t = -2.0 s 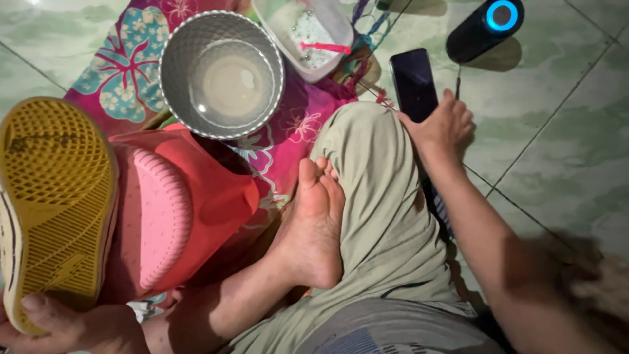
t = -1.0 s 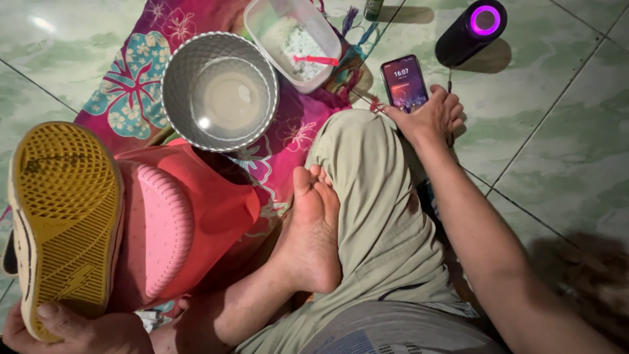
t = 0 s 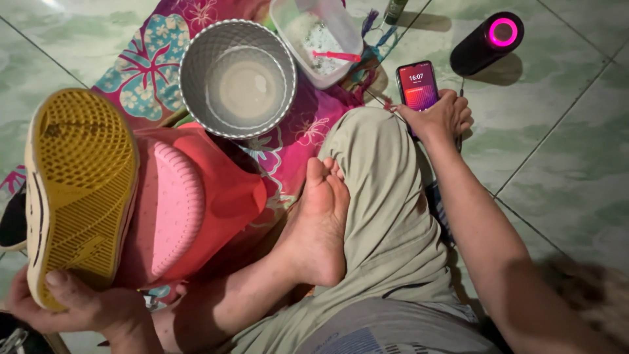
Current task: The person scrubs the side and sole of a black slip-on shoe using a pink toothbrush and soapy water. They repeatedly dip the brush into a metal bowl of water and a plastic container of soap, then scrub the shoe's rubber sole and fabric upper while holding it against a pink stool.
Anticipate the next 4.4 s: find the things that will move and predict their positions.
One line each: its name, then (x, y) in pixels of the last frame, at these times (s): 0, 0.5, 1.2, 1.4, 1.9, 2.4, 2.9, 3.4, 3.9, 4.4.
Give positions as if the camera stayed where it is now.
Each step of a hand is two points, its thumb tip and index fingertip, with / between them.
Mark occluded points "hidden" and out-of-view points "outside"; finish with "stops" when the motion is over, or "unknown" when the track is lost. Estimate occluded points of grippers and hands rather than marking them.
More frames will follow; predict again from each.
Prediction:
black slip-on shoe with yellow sole: (81, 195) (77, 198) (77, 200) (76, 199) (78, 198) (81, 196) (80, 196) (81, 185) (84, 202) (76, 211)
pink toothbrush: (337, 56) (337, 56) (337, 56) (337, 56) (302, 30) (341, 48) (339, 26) (360, 50) (360, 49) (115, 158)
left hand: (310, 192)/(323, 167) (337, 207)/(317, 170) (335, 220)/(320, 168) (329, 214)/(307, 170) (46, 280)/(29, 274) (48, 277)/(35, 272) (49, 277)/(35, 271) (56, 270)/(28, 264) (44, 276)/(28, 256) (42, 278)/(23, 262)
right hand: (396, 107)/(438, 97) (396, 109)/(439, 96) (400, 75)/(437, 46) (335, 47)/(335, 40) (317, 15)/(314, 19) (340, 36)/(342, 35) (360, 25)/(377, 38) (381, 62)/(387, 58) (376, 82)/(381, 75) (165, 173)/(138, 168)

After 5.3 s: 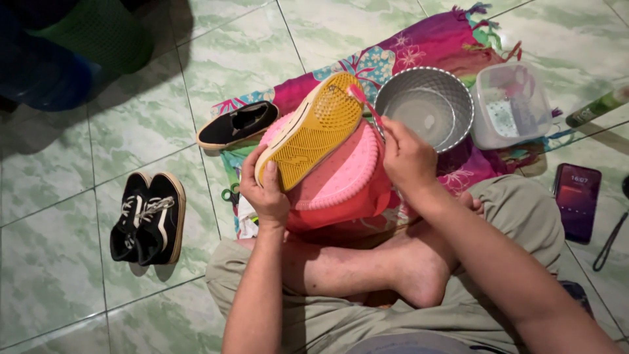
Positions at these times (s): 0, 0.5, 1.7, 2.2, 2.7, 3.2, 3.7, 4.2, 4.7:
pink toothbrush: (371, 110) (361, 134) (340, 105) (375, 97) (367, 145) (374, 127) (364, 103) (359, 91) (363, 101)
right hand: (384, 135)/(378, 125) (378, 158)/(372, 149) (358, 124)/(350, 116) (388, 117)/(382, 108) (384, 164)/(377, 154) (386, 158)/(380, 142) (376, 138)/(374, 115) (370, 127)/(368, 106) (372, 137)/(368, 118)

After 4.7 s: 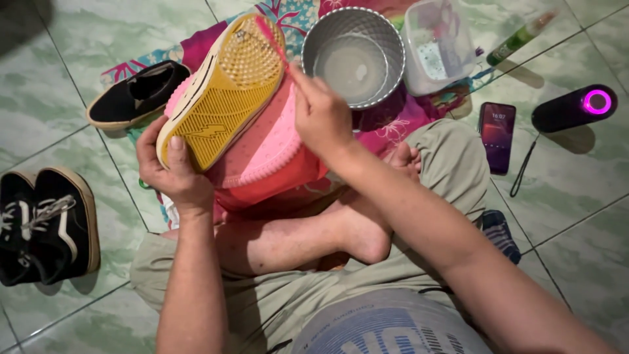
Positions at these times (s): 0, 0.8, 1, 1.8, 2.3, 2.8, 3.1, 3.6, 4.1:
pink toothbrush: (278, 49) (255, 96) (246, 85) (227, 84) (252, 74) (295, 89) (237, 89) (241, 94) (235, 82)
right hand: (297, 93)/(288, 70) (285, 134)/(273, 111) (282, 124)/(264, 101) (283, 104)/(251, 86) (294, 87)/(273, 75) (334, 90)/(313, 87) (287, 88)/(265, 84) (283, 98)/(266, 84) (283, 88)/(260, 73)

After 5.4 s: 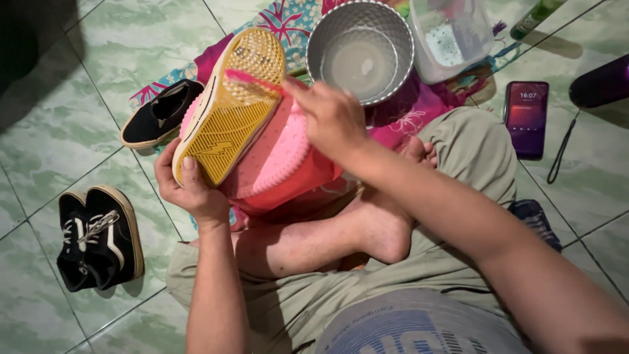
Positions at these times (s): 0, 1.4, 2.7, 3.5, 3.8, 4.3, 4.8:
black slip-on shoe with yellow sole: (231, 106) (231, 107) (228, 110) (221, 117) stops
pink toothbrush: (260, 84) (248, 103) (289, 64) (273, 43) (254, 85) (263, 48) (243, 88)
right hand: (307, 104)/(281, 86) (288, 139)/(263, 110) (314, 102)/(299, 79) (299, 76)/(285, 53) (287, 123)/(264, 102) (295, 82)/(269, 62) (286, 116)/(253, 99)

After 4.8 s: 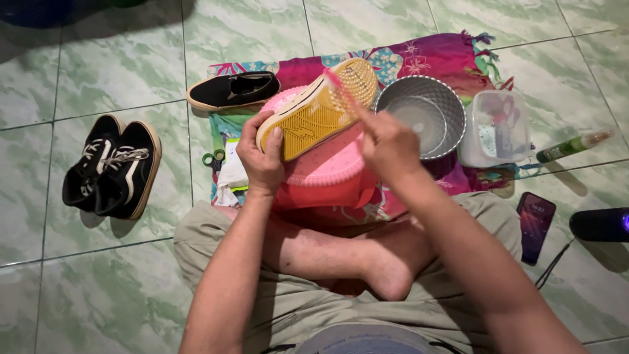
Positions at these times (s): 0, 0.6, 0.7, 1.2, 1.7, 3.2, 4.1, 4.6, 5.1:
pink toothbrush: (345, 95) (377, 67) (376, 72) (379, 59) (381, 60) (371, 103) (376, 83) (379, 74) (371, 96)
right hand: (365, 131)/(348, 107) (401, 72)/(394, 65) (399, 68)/(393, 66) (400, 51)/(395, 51) (398, 56)/(395, 59) (381, 119)/(384, 114) (384, 99)/(389, 96) (389, 91)/(393, 87) (379, 115)/(382, 107)

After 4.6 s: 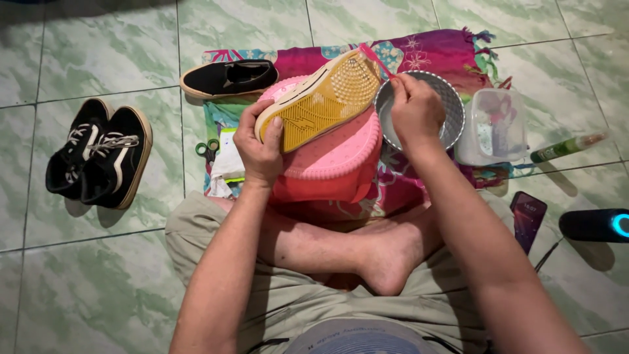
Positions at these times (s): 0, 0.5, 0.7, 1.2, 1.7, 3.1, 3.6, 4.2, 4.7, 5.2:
pink toothbrush: (380, 65) (372, 86) (356, 101) (349, 98) (344, 103) (373, 64) (383, 84) (351, 131) (364, 97) (359, 127)
right hand: (390, 83)/(394, 78) (380, 107)/(383, 99) (369, 123)/(368, 109) (365, 133)/(353, 104) (358, 140)/(347, 112) (378, 99)/(370, 72) (385, 116)/(385, 91) (358, 165)/(355, 143) (370, 134)/(367, 111) (367, 163)/(361, 140)

